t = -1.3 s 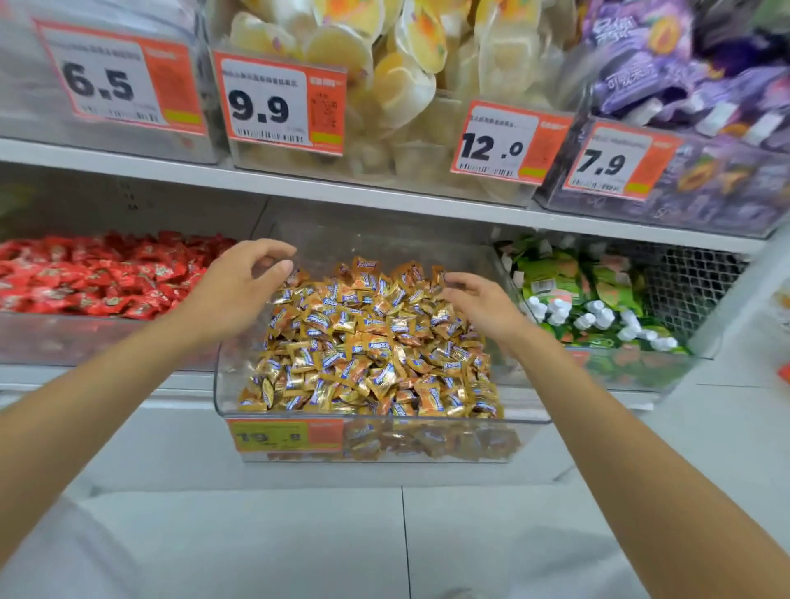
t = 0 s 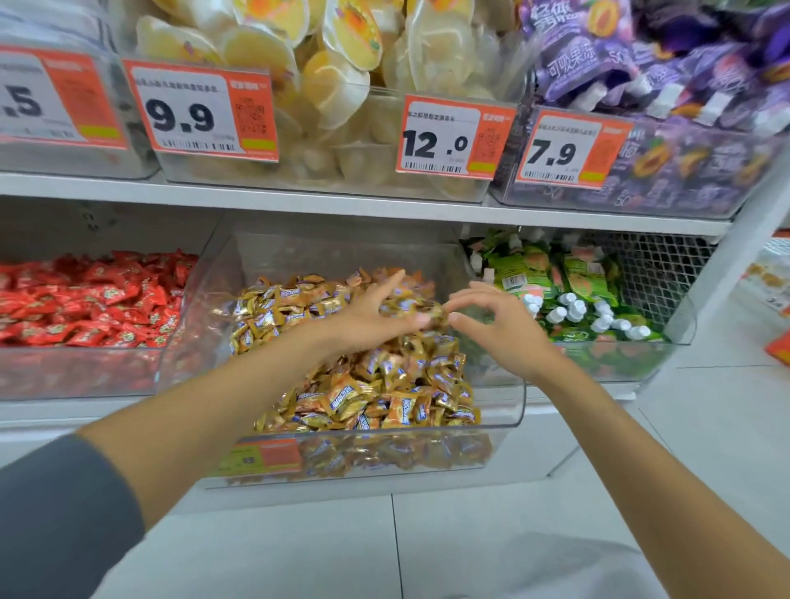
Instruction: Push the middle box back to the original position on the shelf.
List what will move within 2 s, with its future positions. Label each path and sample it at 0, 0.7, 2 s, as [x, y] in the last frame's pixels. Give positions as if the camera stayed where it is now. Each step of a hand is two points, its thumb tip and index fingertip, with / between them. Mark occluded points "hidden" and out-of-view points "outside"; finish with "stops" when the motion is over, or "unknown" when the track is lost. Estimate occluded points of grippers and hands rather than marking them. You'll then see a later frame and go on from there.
clear plastic bin of gold-wrapped candies: [348, 368] [348, 368] [349, 303]
left hand: [430, 318]/[405, 269] [328, 355]/[318, 281] [284, 353]/[264, 342]
right hand: [449, 315]/[441, 312] [362, 359]/[368, 299] [416, 344]/[430, 342]

